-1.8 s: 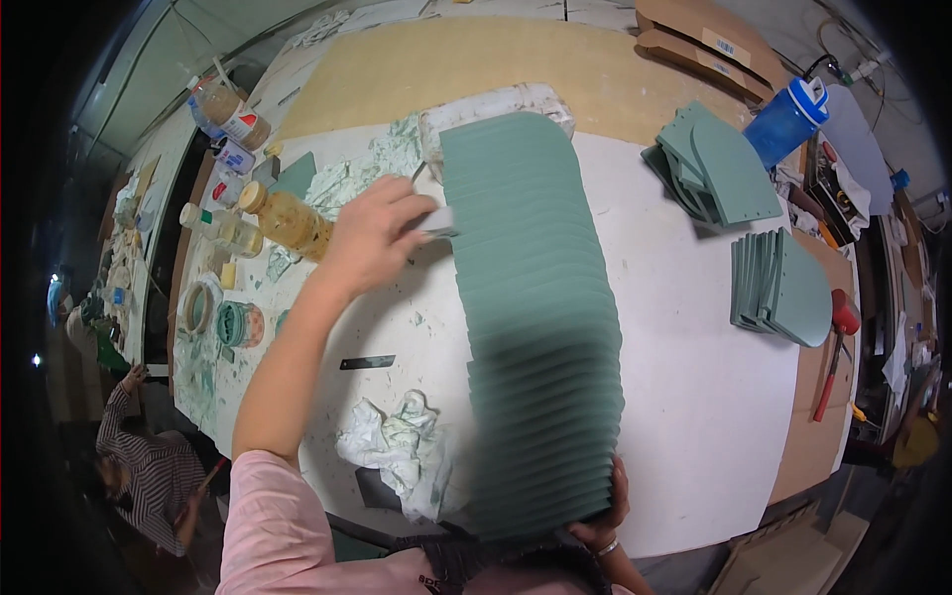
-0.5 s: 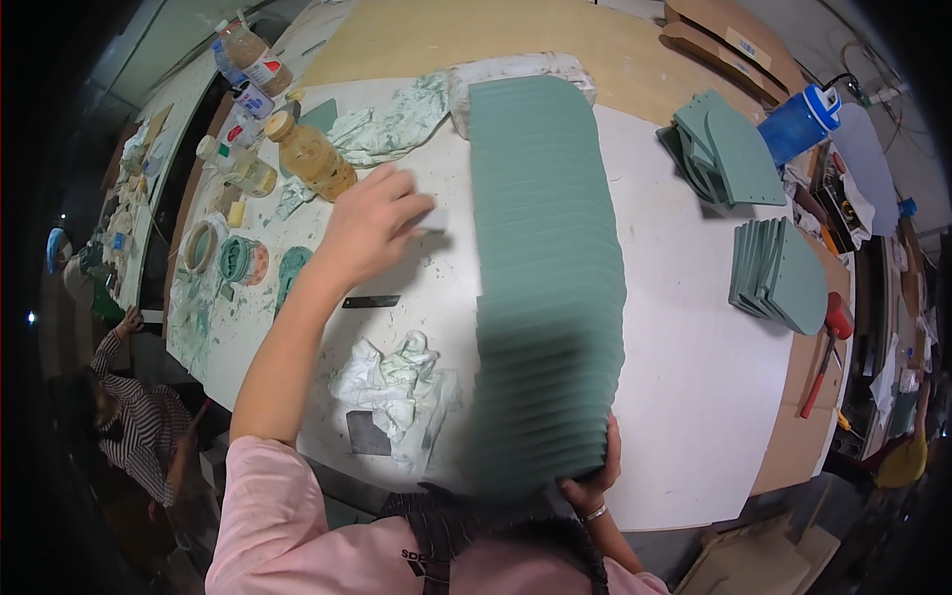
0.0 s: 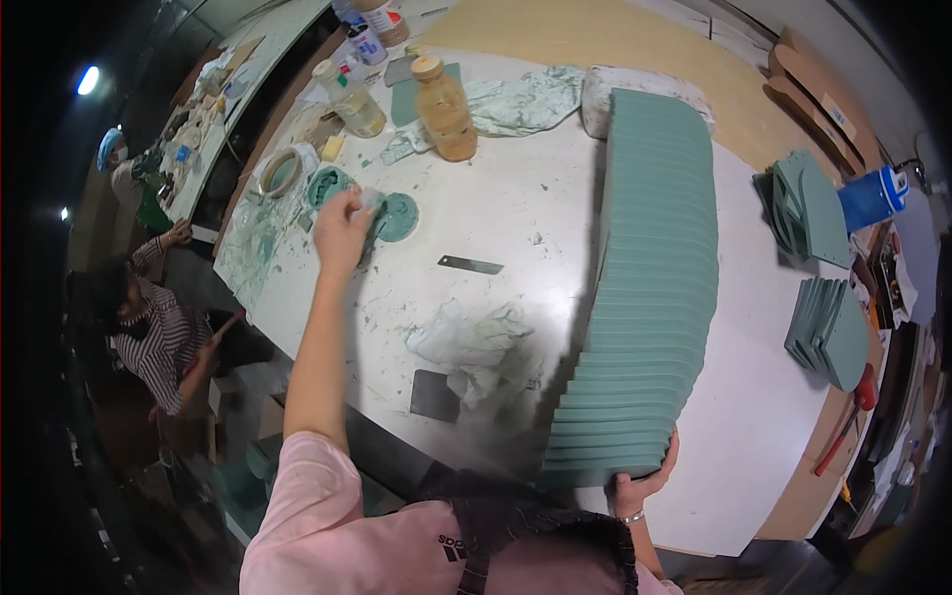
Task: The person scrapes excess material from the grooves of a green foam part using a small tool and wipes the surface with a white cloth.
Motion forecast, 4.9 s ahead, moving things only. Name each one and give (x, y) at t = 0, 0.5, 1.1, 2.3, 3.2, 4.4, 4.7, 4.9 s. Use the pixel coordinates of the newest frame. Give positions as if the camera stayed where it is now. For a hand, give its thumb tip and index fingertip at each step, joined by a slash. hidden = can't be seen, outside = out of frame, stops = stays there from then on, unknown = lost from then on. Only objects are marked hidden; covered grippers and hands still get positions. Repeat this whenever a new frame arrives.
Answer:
small grey sanding block: (367, 202) (388, 212) (388, 212) (388, 212) (388, 212) (387, 204) (404, 191) (419, 195)
crumpled white wiping cloth: (473, 354) (473, 354) (660, 267) (571, 215) (514, 252) (511, 300) stops
stack of green panels: (649, 297) (644, 314) (623, 326) (626, 309) (629, 307) (648, 298) stops
left hand: (368, 213)/(356, 208) (443, 337)/(444, 305) (639, 283)/(692, 292) (565, 218)/(587, 213) (525, 230)/(525, 223) (392, 217)/(381, 206) (427, 197)/(409, 199) (423, 206)/(407, 207)
right hand: (616, 469)/(677, 431) (616, 469)/(677, 425) (599, 454)/(665, 419) (588, 465)/(659, 427) (589, 464)/(658, 427) (621, 471)/(682, 429) stops

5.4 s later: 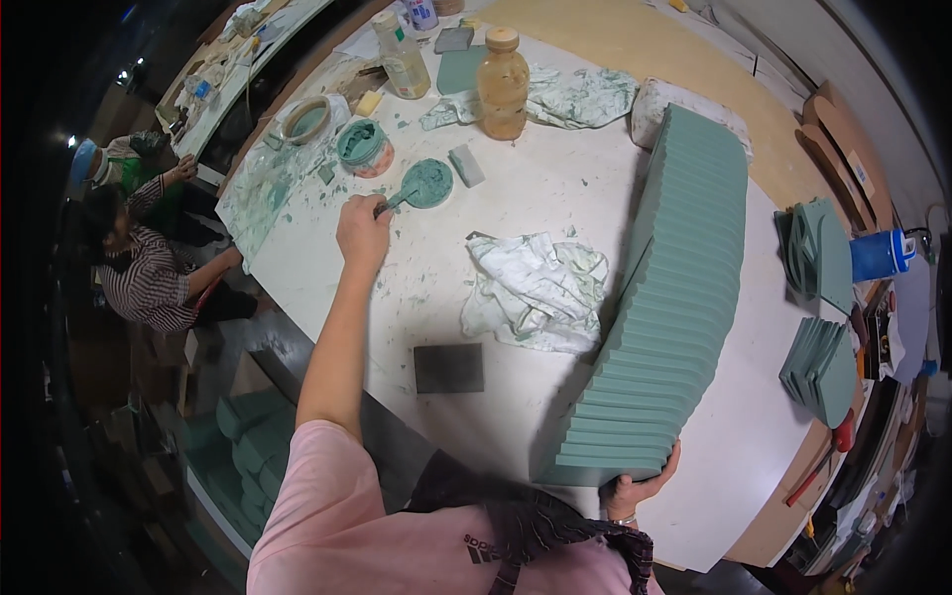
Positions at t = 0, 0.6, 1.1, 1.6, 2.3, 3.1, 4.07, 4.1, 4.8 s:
green-stained scraper blade: (399, 198) (402, 195) (402, 195) (401, 193) (400, 194) (626, 209) (650, 193) (650, 193) (649, 185)
stack of green panels: (672, 308) (674, 309) (672, 308) (671, 308) (660, 312) (650, 307) (645, 301) (645, 302) hidden
left hand: (390, 214)/(383, 205) (381, 204)/(378, 211) (383, 200)/(380, 207) (382, 200)/(380, 208) (383, 200)/(386, 205) (593, 195)/(601, 187) (623, 170)/(634, 165) (623, 170)/(634, 166) (621, 161)/(632, 159)

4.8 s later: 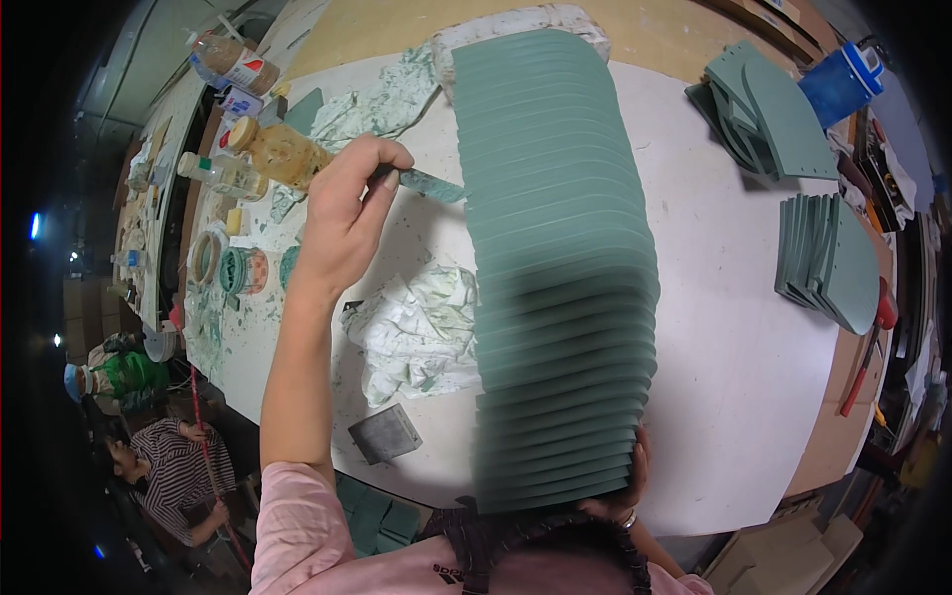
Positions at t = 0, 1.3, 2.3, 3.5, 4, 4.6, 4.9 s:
green-stained scraper blade: (428, 184) (438, 207) (441, 209) (438, 208) (435, 212) (433, 220) (436, 220)
left hand: (390, 177)/(400, 166) (401, 197)/(409, 185) (406, 197)/(415, 188) (401, 201)/(410, 208) (397, 203)/(408, 213) (395, 217)/(407, 221) (398, 216)/(410, 219)

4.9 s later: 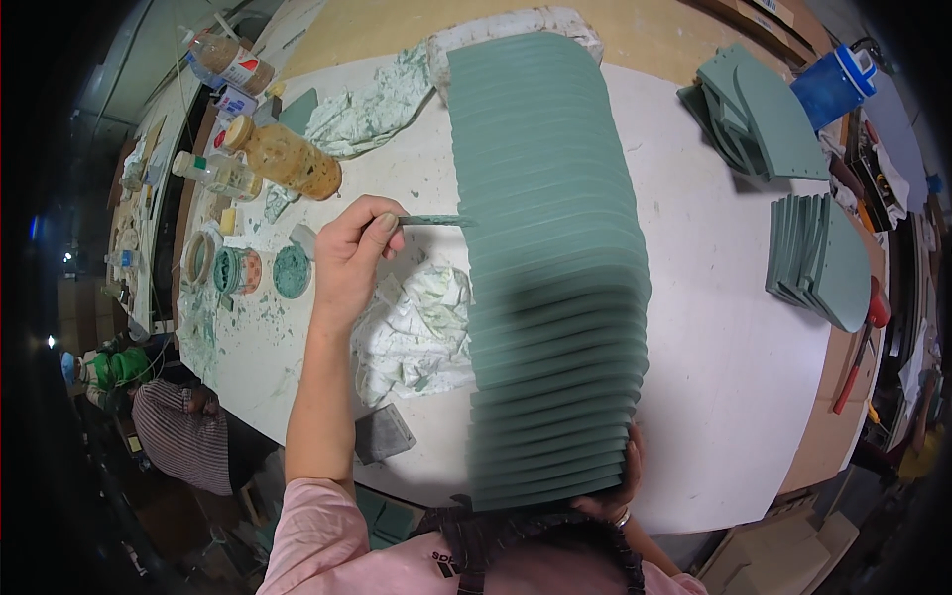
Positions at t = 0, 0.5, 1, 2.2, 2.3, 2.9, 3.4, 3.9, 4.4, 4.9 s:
green-stained scraper blade: (430, 220) (421, 189) (415, 170) (440, 150) (441, 152) (423, 220) (416, 315) (428, 371) (402, 395) (459, 432)
stack of green panels: (556, 281) hidden hidden (557, 280) (557, 280) (558, 282) (558, 298) (555, 310) (556, 319) (556, 329)
left hand: (393, 217)/(404, 219) (378, 196)/(390, 196) (376, 187)/(386, 183) (404, 154)/(415, 156) (404, 153)/(415, 159) (379, 222)/(391, 223) (371, 306)/(381, 302) (381, 350)/(392, 347) (360, 374)/(373, 372) (411, 392)/(420, 392)

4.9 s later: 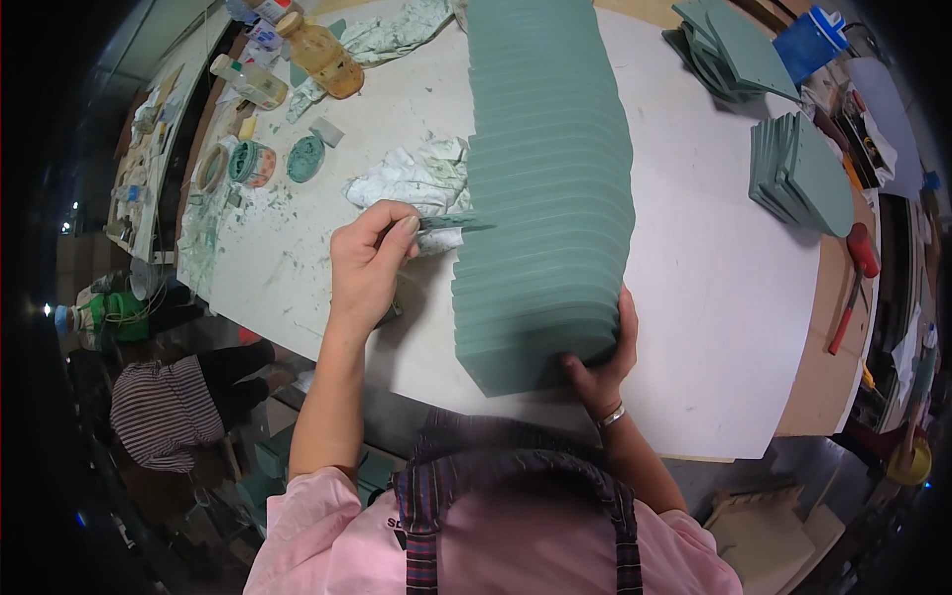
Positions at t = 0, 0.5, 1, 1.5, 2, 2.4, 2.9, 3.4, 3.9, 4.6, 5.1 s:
green-stained scraper blade: (451, 223) (405, 218) (390, 237) (349, 247) (287, 180) (284, 179) (293, 182) stops
stack of green panels: (548, 195) (548, 202) (551, 204) (550, 202) (563, 188) (553, 184) (547, 203) (551, 228) (557, 253) (552, 256) (545, 212)
left hand: (408, 218)/(416, 223) (363, 224)/(374, 229) (357, 257)/(370, 253) (330, 274)/(340, 269) (277, 194)/(281, 195) (297, 183)/(287, 173) (506, 372)/(481, 265) (503, 349)/(493, 267) (484, 353)/(494, 301) (503, 355)/(510, 304) (523, 339)/(488, 253)

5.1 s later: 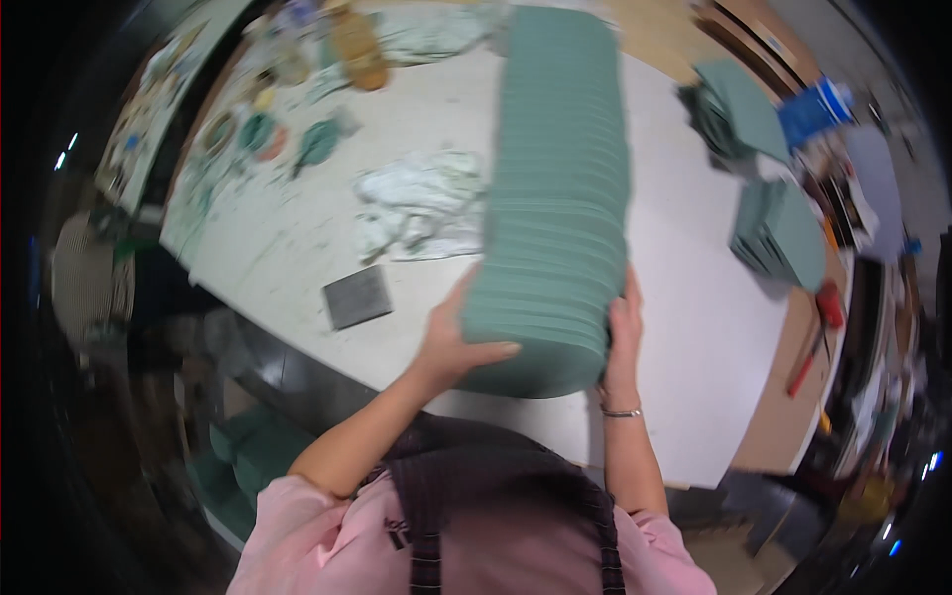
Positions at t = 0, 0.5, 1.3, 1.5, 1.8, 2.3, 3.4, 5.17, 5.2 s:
crumpled white wiping cloth: (421, 205) (421, 205) (454, 211) (438, 226) (416, 242) (416, 242) (425, 215) (548, 132) (520, 129)
stack of green panels: (553, 238) (568, 226) (603, 217) (590, 222) (573, 233) (542, 195) (553, 231) (567, 215) (564, 210)
left hand: (518, 350)/(494, 266) (555, 366)/(501, 289) (474, 205)/(473, 196) (483, 209)/(466, 181) (561, 364)/(504, 266) (576, 331)/(516, 249) (440, 241)/(456, 190) (507, 160)/(538, 155) (487, 148)/(515, 141)
right hand: (621, 301)/(628, 267) (661, 315)/(649, 289) (625, 329)/(656, 291) (593, 325)/(621, 282) (571, 325)/(601, 280) (562, 325)/(583, 274) (539, 366)/(627, 296) (544, 298)/(605, 223) (545, 303)/(606, 227)

